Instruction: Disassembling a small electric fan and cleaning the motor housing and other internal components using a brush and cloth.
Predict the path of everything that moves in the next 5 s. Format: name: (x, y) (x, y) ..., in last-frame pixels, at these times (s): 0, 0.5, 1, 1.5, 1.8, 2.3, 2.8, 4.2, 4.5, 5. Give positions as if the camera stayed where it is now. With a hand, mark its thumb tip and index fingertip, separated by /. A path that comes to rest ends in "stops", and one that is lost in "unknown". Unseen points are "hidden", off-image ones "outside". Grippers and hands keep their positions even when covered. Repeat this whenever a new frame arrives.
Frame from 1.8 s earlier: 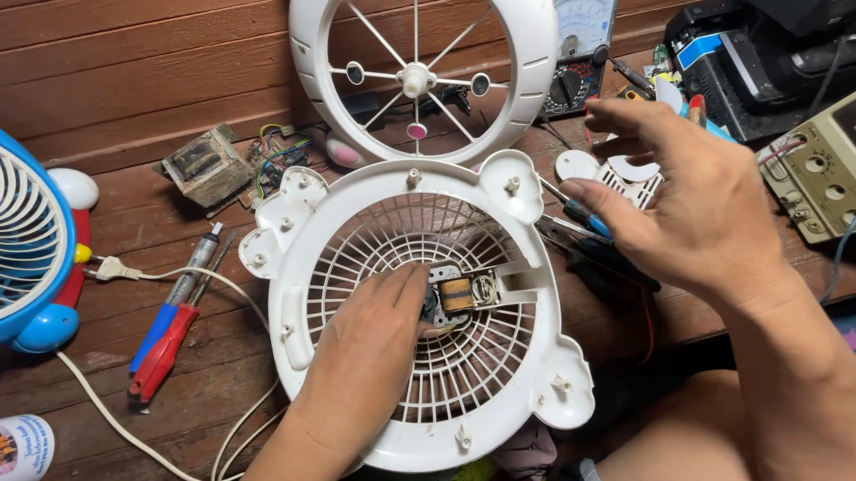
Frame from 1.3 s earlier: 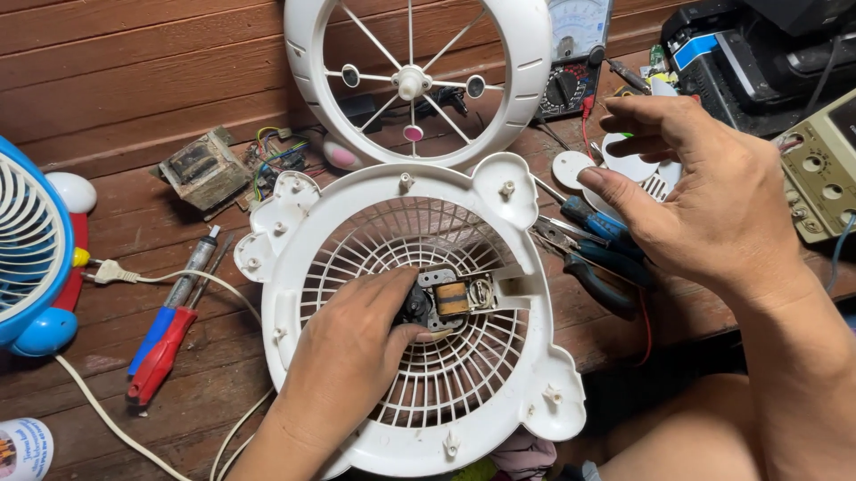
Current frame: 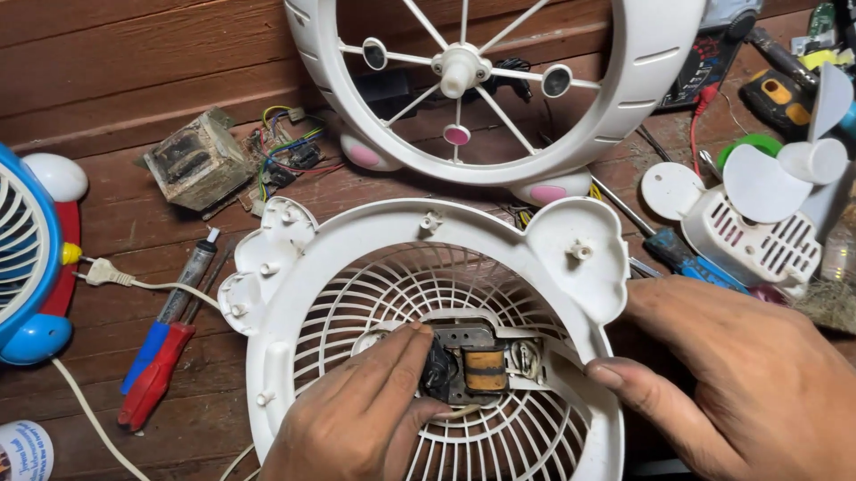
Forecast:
white fan rear grille housing with motor: (431, 374) (440, 374) (448, 378) (449, 376) (464, 373) (451, 376) (475, 389) (576, 372) stops
left hand: (443, 396)/(427, 336) (440, 389)/(427, 332) (442, 403)/(421, 335) (442, 409)/(426, 335) (463, 450)/(422, 338) (237, 361)/(173, 253) (289, 388)/(331, 331) outside/(443, 409) outside/(441, 404) outside/(462, 401)
right hand: (608, 370)/(599, 318) (607, 363)/(587, 293) (608, 356)/(614, 329) (609, 354)/(611, 319) (608, 352)/(624, 335) (455, 454)/(450, 361) (453, 454)/(448, 356) outside/(552, 400) outside/(544, 406) outside/(540, 421)

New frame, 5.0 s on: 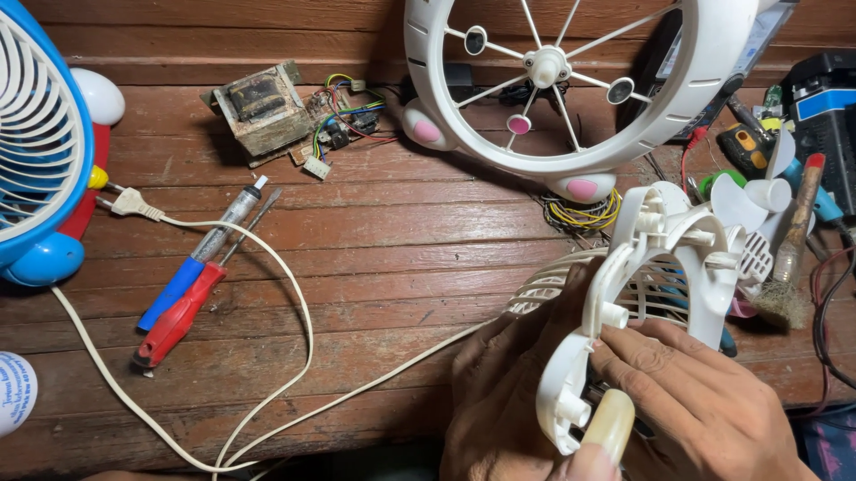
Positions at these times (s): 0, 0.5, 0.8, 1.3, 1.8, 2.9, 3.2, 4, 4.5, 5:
white fan rear grille housing with motor: (622, 325) (616, 332) (625, 332) (618, 336) (535, 343) (475, 309) stops
left hand: (606, 401)/(600, 295) (594, 397)/(594, 299) (583, 392)/(606, 302) (564, 399)/(571, 355) (425, 275)/(456, 230) (329, 207)/(337, 164) (324, 209)/(251, 155) (429, 307)/(473, 306) (460, 302)/(484, 321) (446, 304)/(478, 319)
right hand: (618, 408)/(598, 355) (601, 420)/(599, 348) (638, 410)/(604, 357) (573, 386)/(579, 330) (526, 397)/(545, 285) (711, 239)/(734, 204) (740, 218)/(762, 190) (759, 279)/(773, 250) (687, 300)/(694, 274) (661, 303)/(675, 271)

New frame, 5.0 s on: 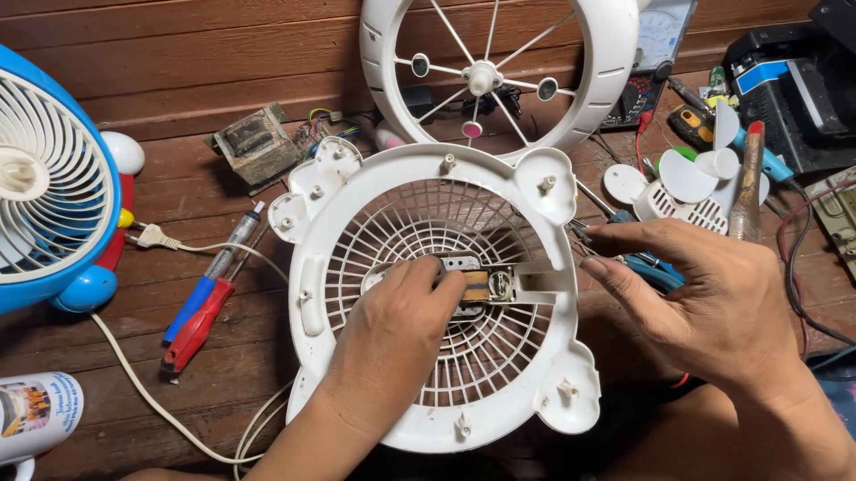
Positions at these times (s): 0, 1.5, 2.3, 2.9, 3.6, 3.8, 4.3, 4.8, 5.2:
white three-blade fan propeller: (714, 164) (714, 164) (710, 164) (737, 110) (698, 134) (604, 224) (436, 291) (456, 277) (439, 282)
left hand: (416, 292)/(443, 301) (412, 294)/(436, 304) (417, 303)/(451, 298) (404, 299)/(431, 299) (456, 317)/(439, 284) (442, 334)/(439, 234) (276, 276)/(237, 198) (305, 254)/(311, 271) (300, 254)/(305, 284)
right hand: (588, 263)/(596, 234) (779, 147)/(789, 133) (703, 166)/(728, 143) (736, 122)/(761, 93) (692, 158)/(737, 99) (610, 263)/(676, 184) (451, 314)/(440, 259) (483, 291)/(448, 239) (464, 307)/(436, 256)

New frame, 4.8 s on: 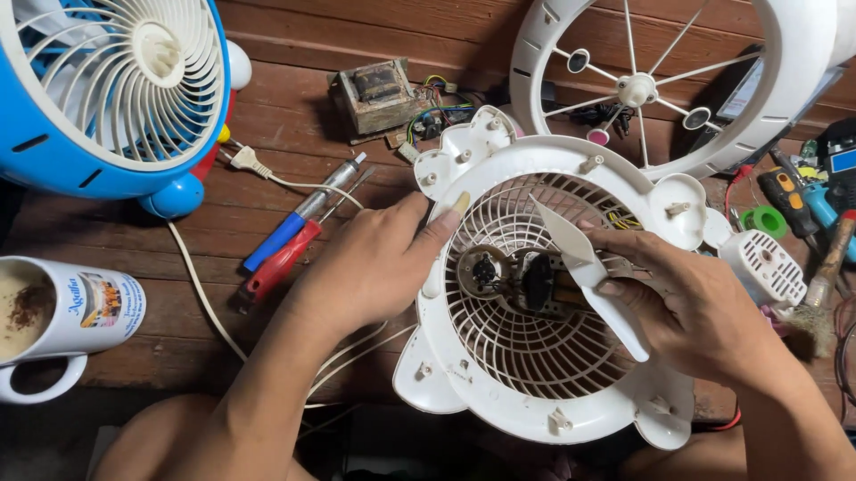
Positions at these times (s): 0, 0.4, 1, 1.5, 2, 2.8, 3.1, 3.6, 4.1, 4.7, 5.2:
white three-blade fan propeller: (588, 273) (580, 274) (567, 279) (562, 277) (561, 276) (569, 283) (570, 281) (569, 283) (569, 279) (852, 217) (844, 239)
left hand: (453, 214)/(431, 233) (459, 212)/(440, 244) (451, 209)/(442, 239) (456, 211)/(442, 237) (463, 218)/(437, 237) (491, 346)/(503, 314) (493, 340)/(509, 330) (489, 334)/(527, 308) (491, 336)/(500, 335) (496, 344)/(546, 287) (533, 305)/(554, 239)
right hand: (606, 293)/(590, 234) (592, 303)/(582, 248) (583, 293)/(562, 262) (568, 300)/(549, 268) (563, 299)/(545, 270) (559, 315)/(548, 253) (563, 306)/(556, 263) (565, 306)/(552, 263) (568, 297)/(555, 257) outside (849, 254)/outside

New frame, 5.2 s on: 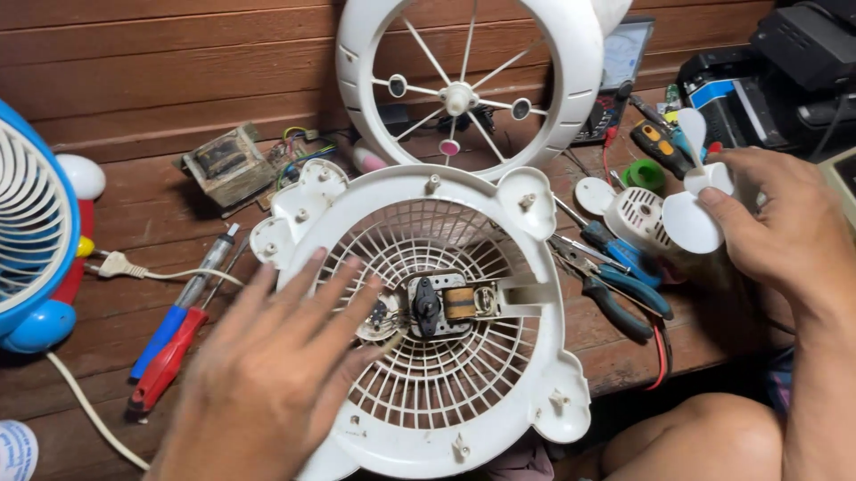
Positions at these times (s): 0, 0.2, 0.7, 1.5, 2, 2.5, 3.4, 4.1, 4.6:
white fan rear grille housing with motor: (428, 315) (428, 315) (428, 315) (412, 316) (322, 281) (327, 282) stops
white three-blade fan propeller: (704, 182) (704, 181) (685, 157) (685, 175) stops
white slotted motor cover: (639, 219) (639, 219) (646, 219) (639, 194) (650, 201) (663, 220) (613, 287) (570, 349) (574, 360)
wooden paintbrush with red tip: (621, 269) (621, 269) (621, 269) (621, 269) (621, 269) (621, 269) (621, 269) (621, 269) (804, 282)
left hand: (381, 353)/(378, 284) (328, 309)/(309, 233) (319, 287)/(270, 205) (283, 257)/(278, 241) (175, 236)/(175, 225) (200, 239)/(144, 219) (611, 310)/(591, 241) (524, 297)/(610, 293) (530, 305)/(625, 307)
right hand: (709, 196)/(716, 157) (707, 192)/(712, 153) (648, 213)/(663, 176) (629, 217)/(637, 160) (652, 211)/(649, 167) (651, 255)/(666, 171) (611, 344)/(627, 236) (709, 249)/(750, 220) (675, 263)/(729, 211)

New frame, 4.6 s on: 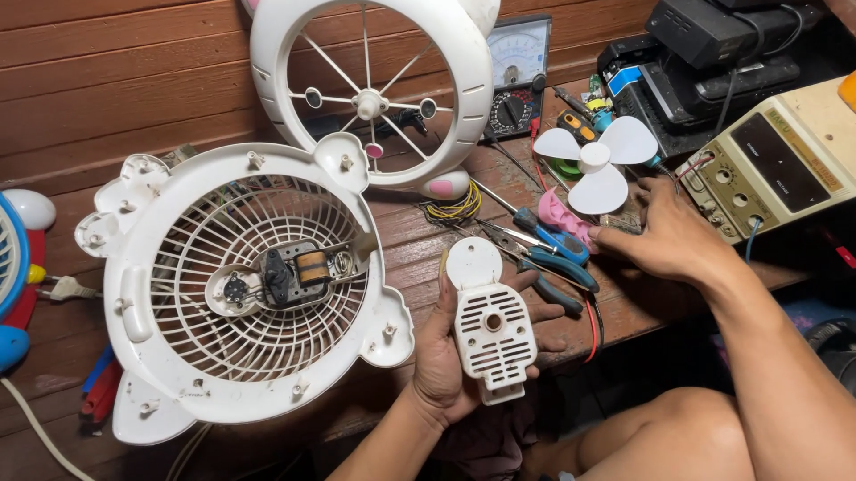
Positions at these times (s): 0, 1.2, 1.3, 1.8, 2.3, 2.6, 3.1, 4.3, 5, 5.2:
white slotted motor cover: (492, 329) (512, 347) (520, 364) (437, 309) (432, 288) (445, 289) (465, 301) (383, 266) (376, 267) (398, 268)
wooden paintbrush with red tip: (626, 222) (695, 150) (702, 143) (582, 153) (486, 194) (518, 174) (502, 214) (516, 208) (484, 238) (508, 285)
left hand: (444, 280)/(537, 276) (483, 290)/(553, 302) (479, 297)/(567, 312) (369, 230)/(487, 278) (350, 231)/(459, 270) (353, 225)/(463, 208) (384, 239)/(497, 259) (278, 255)/(379, 210) (278, 244)/(384, 210) (323, 261)/(385, 228)

